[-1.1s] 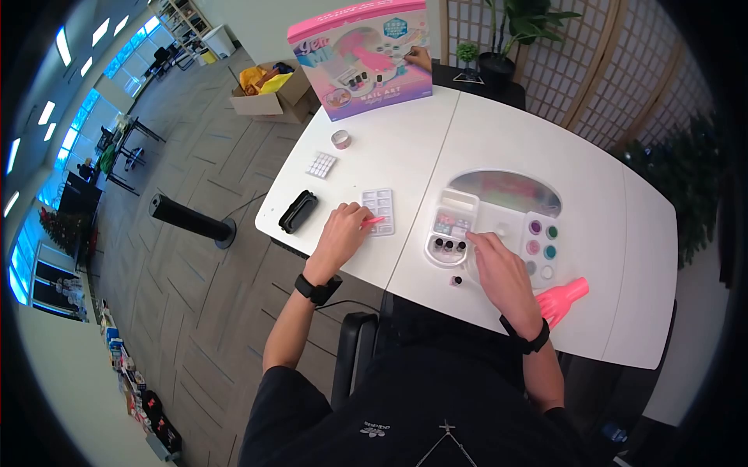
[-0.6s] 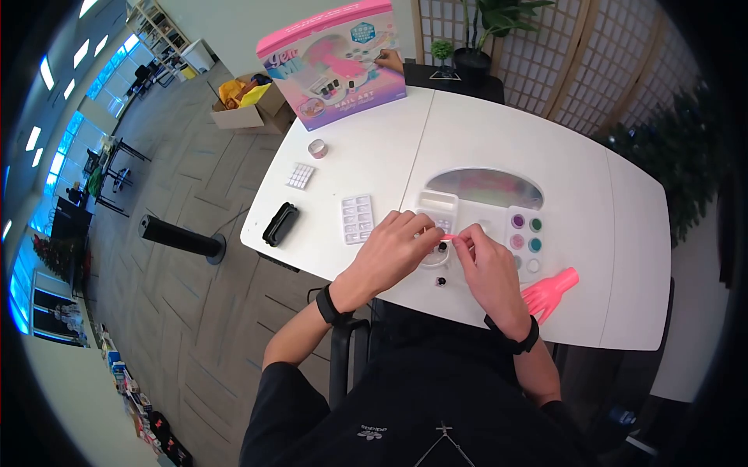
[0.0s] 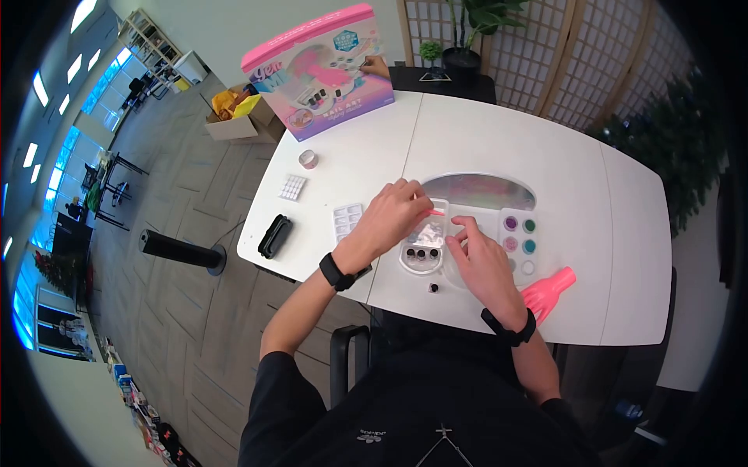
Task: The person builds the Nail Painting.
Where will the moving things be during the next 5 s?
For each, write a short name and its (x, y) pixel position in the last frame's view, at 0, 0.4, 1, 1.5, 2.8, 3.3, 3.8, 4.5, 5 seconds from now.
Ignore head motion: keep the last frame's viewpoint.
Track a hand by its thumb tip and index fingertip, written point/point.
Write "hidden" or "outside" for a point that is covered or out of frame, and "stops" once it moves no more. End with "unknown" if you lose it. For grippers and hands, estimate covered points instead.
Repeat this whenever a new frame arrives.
clear rectangular tray of false nails: (348, 222) (348, 222) (348, 222) (348, 222) (419, 189) (434, 195) (426, 196) stops
left hand: (424, 215)/(426, 209) (420, 207)/(418, 208) (411, 214)/(418, 213) (413, 211)/(427, 210) (401, 189)/(396, 178) (416, 193)/(413, 181) (411, 201)/(402, 173) (413, 204)/(412, 169) (419, 211)/(427, 193)
right hand: (449, 238)/(455, 229) (452, 252)/(455, 242) (459, 253)/(462, 246) (466, 252)/(466, 245) (457, 277)/(458, 262) (460, 278)/(462, 263) (474, 274)/(473, 265) (566, 277)/(569, 276) (582, 275)/(579, 272)

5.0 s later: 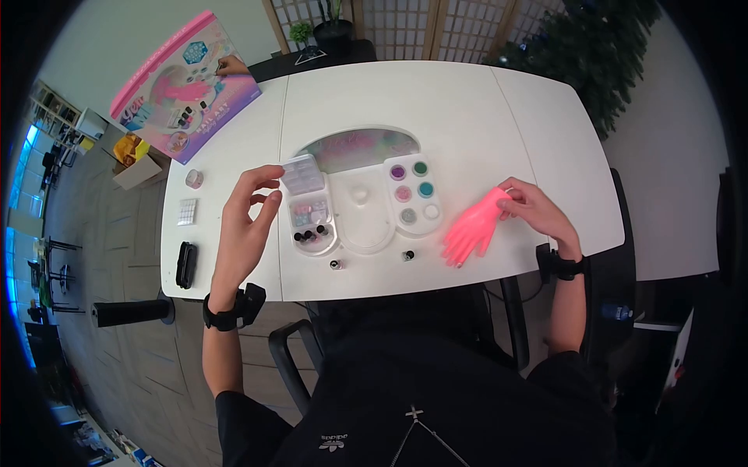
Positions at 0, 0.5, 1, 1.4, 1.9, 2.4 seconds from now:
pink plastic practice hand: (475, 225) (382, 193) (361, 195) (361, 197) stops
left hand: (277, 194)/(280, 172) (370, 191)/(368, 174) (354, 185)/(352, 181) (352, 184)/(351, 180) (352, 189)/(352, 195) (354, 189)/(348, 198)
right hand: (499, 201)/(495, 199) (377, 153)/(373, 149) (368, 182)/(375, 176) (367, 181)/(377, 180) (369, 183)/(385, 189) (371, 184)/(388, 191)

